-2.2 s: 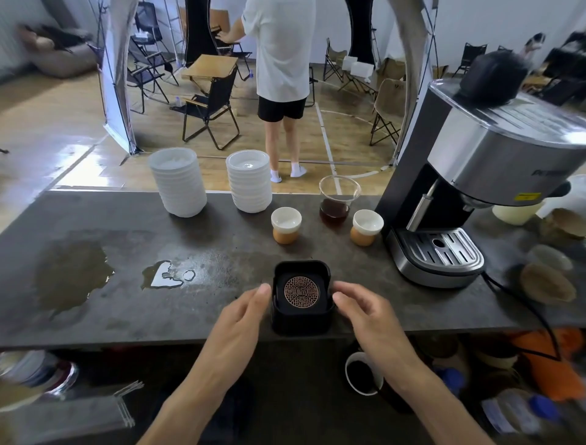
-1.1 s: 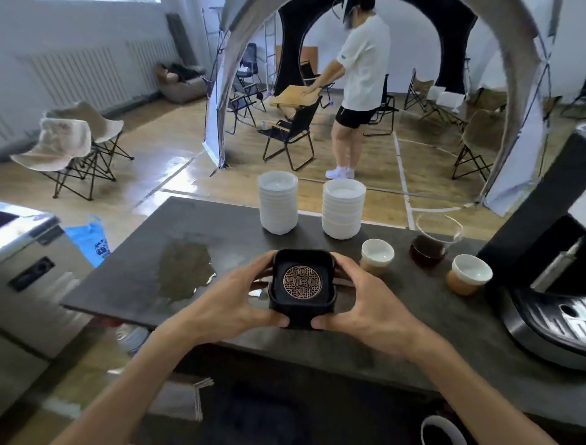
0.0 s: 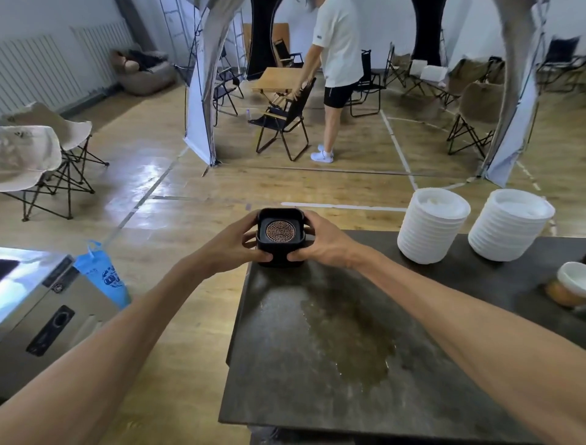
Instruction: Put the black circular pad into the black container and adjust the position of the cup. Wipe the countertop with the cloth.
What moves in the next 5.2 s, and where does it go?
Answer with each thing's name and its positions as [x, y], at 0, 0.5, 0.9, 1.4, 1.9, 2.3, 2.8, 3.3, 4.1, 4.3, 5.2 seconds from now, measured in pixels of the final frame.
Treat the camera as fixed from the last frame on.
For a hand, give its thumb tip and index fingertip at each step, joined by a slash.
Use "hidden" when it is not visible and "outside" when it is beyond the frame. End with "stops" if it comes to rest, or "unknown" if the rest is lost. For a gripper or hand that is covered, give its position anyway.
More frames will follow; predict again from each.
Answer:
dark blue cloth: outside outside outside outside outside outside outside [552, 427] [480, 356] [516, 418] [561, 372]
left hand: [268, 260]/[275, 217] [267, 256]/[274, 216] [261, 266]/[255, 218] [411, 437]/[415, 393] outside outside/[395, 444] outside [485, 357]/[494, 347] [478, 344]/[460, 304] [510, 428]/[483, 371] [557, 349]/[536, 304]
right hand: [288, 258]/[291, 216] [288, 256]/[294, 217] [296, 263]/[313, 218] outside/[453, 387] outside outside outside [578, 359]/outside [488, 342]/[481, 304] [531, 425]/[509, 372] [560, 352]/[551, 314]

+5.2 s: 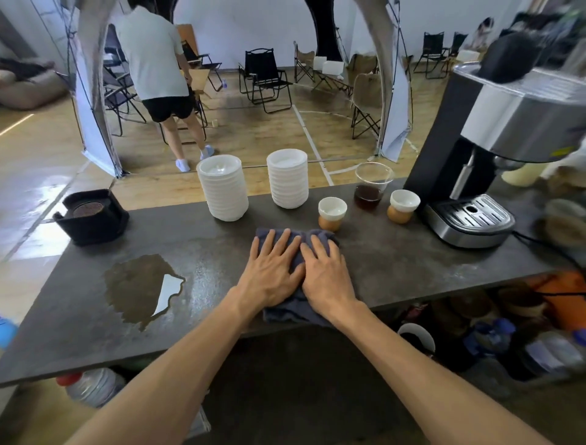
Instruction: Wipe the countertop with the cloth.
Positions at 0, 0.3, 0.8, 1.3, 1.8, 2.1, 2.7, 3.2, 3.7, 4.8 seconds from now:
dark blue cloth: [297, 275] [348, 289] [370, 279] [416, 274] [352, 281] [336, 283] [337, 269] [337, 269] [337, 269] [326, 272]
small white cup with tan base: [331, 213] [331, 213] [331, 213] [331, 213] [331, 213] [331, 213] [332, 212] [326, 190] stops
small white cup with tan base: [402, 206] [402, 206] [402, 206] [402, 206] [402, 206] [402, 206] [402, 206] [402, 206] [402, 204] [398, 190]
left hand: [303, 261]/[298, 233] [358, 282]/[344, 250] [371, 258]/[352, 231] [418, 259]/[402, 234] [347, 270]/[331, 242] [325, 274]/[309, 244] [333, 223]/[332, 214] [326, 211]/[329, 193] [396, 230]/[411, 205] [317, 284]/[298, 264]
right hand: [304, 262]/[303, 237] [363, 284]/[357, 257] [371, 255]/[360, 234] [425, 258]/[409, 238] [348, 264]/[338, 244] [330, 268]/[315, 244] [352, 229]/[342, 209] [340, 206]/[333, 185] [419, 235]/[422, 218] [320, 289]/[325, 265]

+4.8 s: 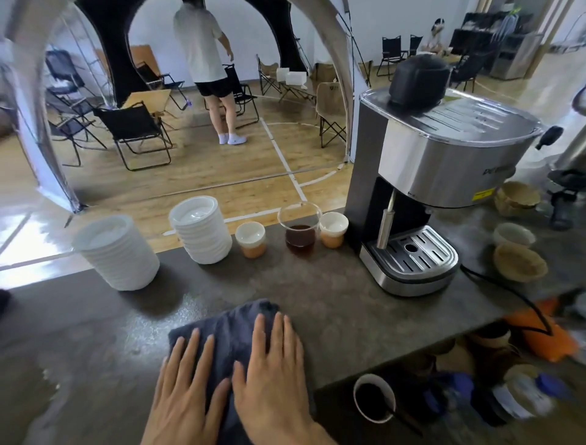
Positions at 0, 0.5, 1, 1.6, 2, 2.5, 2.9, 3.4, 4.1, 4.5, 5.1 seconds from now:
dark blue cloth: [231, 362] [261, 315] [342, 312] [353, 346] [145, 414] outside outside outside outside outside outside
left hand: [225, 375]/[211, 342] [254, 305]/[238, 274] [337, 301]/[327, 265] [350, 330]/[342, 295] [160, 396]/[174, 345] [63, 380]/[72, 347] [40, 387]/[32, 387] outside outside outside outside

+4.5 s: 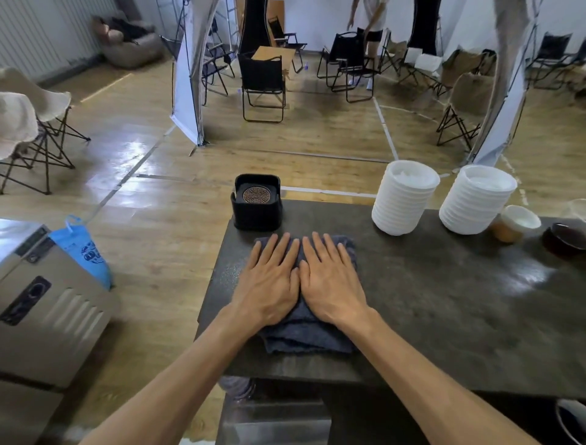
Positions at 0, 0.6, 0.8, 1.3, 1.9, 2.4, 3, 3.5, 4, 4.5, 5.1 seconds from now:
black square container with patterned round pad: [256, 202] [256, 202] [256, 202] [256, 202] [256, 202] [256, 202] [256, 202] [256, 202] [289, 202] [382, 259] [394, 265]
dark blue cloth: [302, 295] [317, 336] [316, 330] [339, 288] [338, 329] [242, 325] [254, 344] [265, 306] [264, 305] [267, 291] [276, 294]
left hand: [297, 266]/[296, 235] [310, 306]/[308, 268] [278, 283]/[272, 261] [319, 239]/[314, 219] [332, 301]/[328, 263] [231, 302]/[231, 265] [268, 310]/[242, 304] [284, 271]/[259, 239] [284, 272]/[259, 239] [289, 265]/[265, 235] [268, 277]/[261, 245]
right hand: [303, 258]/[307, 232] [316, 295]/[319, 264] [340, 284]/[350, 258] [351, 244]/[363, 212] [340, 300]/[345, 264] [237, 296]/[245, 261] [285, 252]/[288, 236] [260, 227]/[281, 171] [286, 231]/[303, 179] [386, 292]/[399, 233] [324, 283]/[327, 256]

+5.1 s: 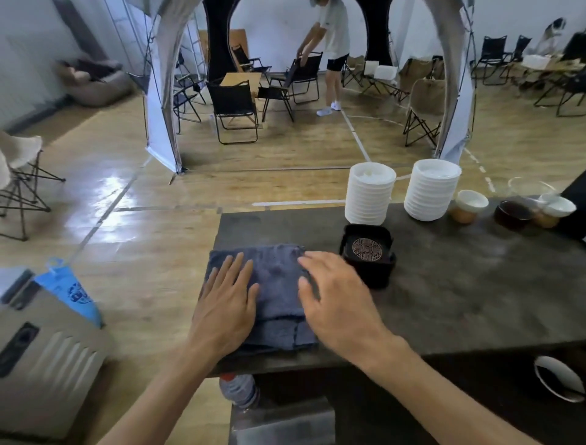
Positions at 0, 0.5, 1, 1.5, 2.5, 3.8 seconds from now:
dark blue cloth: [266, 295] [260, 260] [264, 238] [272, 286] [294, 246] [284, 326]
left hand: [256, 280]/[247, 254] [253, 235]/[242, 214] [259, 211]/[251, 200] [264, 268]/[256, 242] [289, 223]/[280, 205] [293, 288]/[280, 256]
right hand: [304, 276]/[305, 253] [262, 238]/[268, 216] [266, 211]/[272, 198] [273, 271]/[280, 245] [300, 222]/[312, 206] [364, 290]/[360, 285]

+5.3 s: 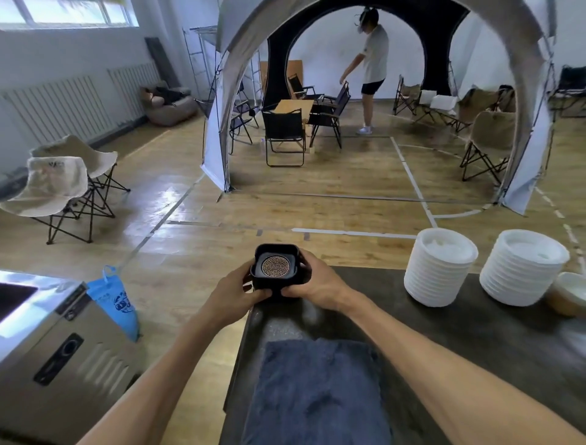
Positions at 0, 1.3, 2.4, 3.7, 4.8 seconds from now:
dark blue cloth: [319, 395] [462, 416] [477, 408] [421, 298] outside
stack of white plastic lids: [439, 267] [439, 267] [366, 253] [336, 257] [336, 257]
left hand: [270, 296]/[266, 264] [457, 407]/[436, 361] [346, 263]/[372, 254] [410, 278]/[396, 255] [533, 436]/[501, 386]
right hand: [282, 298]/[287, 258] [476, 404]/[470, 364] [394, 235]/[368, 245] [420, 276]/[423, 256] [564, 428]/[543, 370]

